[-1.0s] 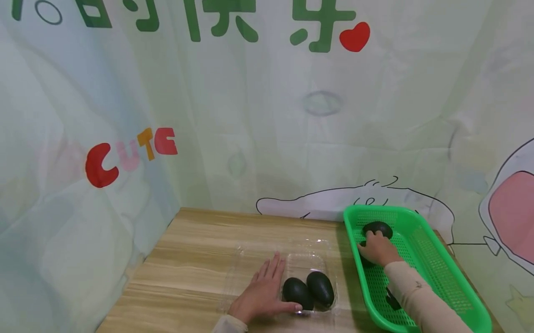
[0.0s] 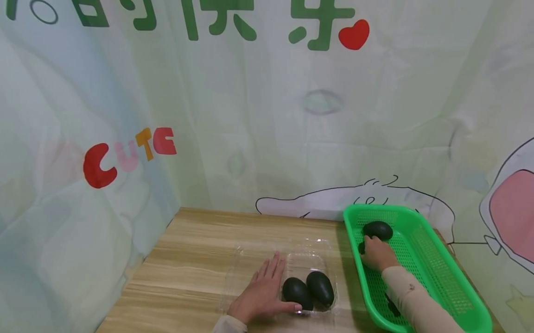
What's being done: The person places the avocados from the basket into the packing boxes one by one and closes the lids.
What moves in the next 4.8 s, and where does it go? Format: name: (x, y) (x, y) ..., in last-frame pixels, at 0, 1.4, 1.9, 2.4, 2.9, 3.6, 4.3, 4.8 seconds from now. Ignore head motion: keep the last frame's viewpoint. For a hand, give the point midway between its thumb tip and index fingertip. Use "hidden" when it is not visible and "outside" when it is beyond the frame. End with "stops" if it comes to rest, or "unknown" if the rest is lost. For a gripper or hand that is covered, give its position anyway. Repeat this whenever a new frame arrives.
dark avocado: (365, 251) (367, 248) (374, 242) (379, 239) (381, 240) (366, 242) (326, 248) (303, 251)
right hand: (351, 246) (352, 244) (357, 240) (361, 236) (362, 235) (346, 238) (308, 244) (288, 248)

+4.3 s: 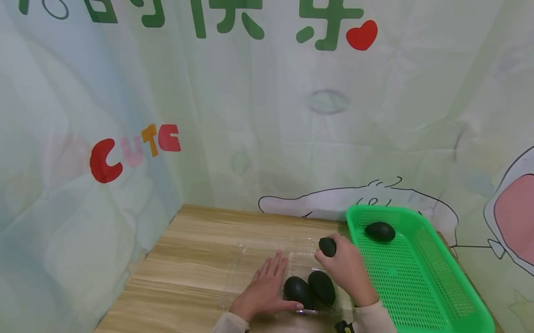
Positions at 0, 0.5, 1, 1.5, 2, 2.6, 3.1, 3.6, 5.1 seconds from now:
dark avocado: (329, 248) (306, 251) (297, 255) (294, 257) (294, 259) (297, 264) stops
right hand: (311, 244) (290, 247) (283, 251) (281, 250) (282, 250) (290, 252) (307, 246) (337, 241) (354, 237)

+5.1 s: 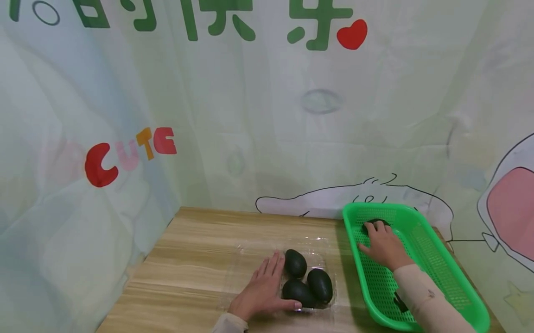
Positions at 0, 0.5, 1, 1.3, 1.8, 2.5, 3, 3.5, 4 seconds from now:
right hand: (351, 235) (350, 233) (359, 229) (362, 228) (364, 231) stops

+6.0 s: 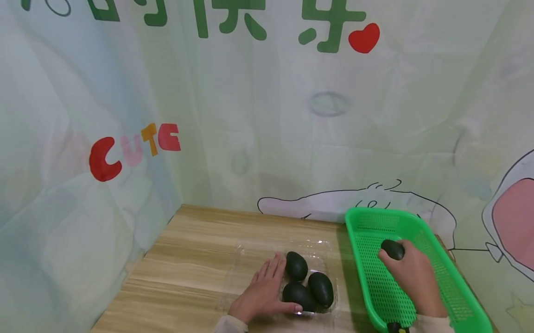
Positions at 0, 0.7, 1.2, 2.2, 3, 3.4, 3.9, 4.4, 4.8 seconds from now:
dark avocado: (394, 250) (352, 255) (325, 261) (319, 259) stops
right hand: (375, 246) (335, 252) (309, 254) (307, 252) (300, 256) (301, 257) stops

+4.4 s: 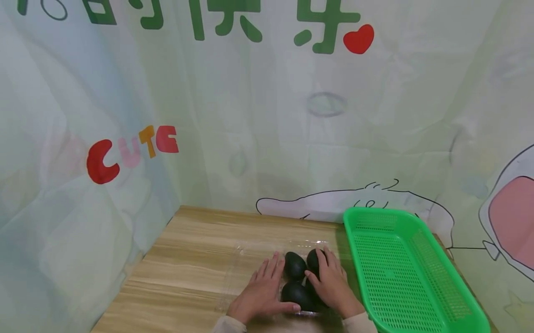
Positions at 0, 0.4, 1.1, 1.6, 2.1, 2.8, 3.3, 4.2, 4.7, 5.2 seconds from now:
left hand: (281, 278) (281, 275) (276, 291) (265, 306) (258, 308) (260, 286) (283, 295) stops
right hand: (300, 257) (302, 255) (307, 238) (305, 241) (305, 242) (309, 239) (315, 238) (313, 245) (315, 246) (320, 255)

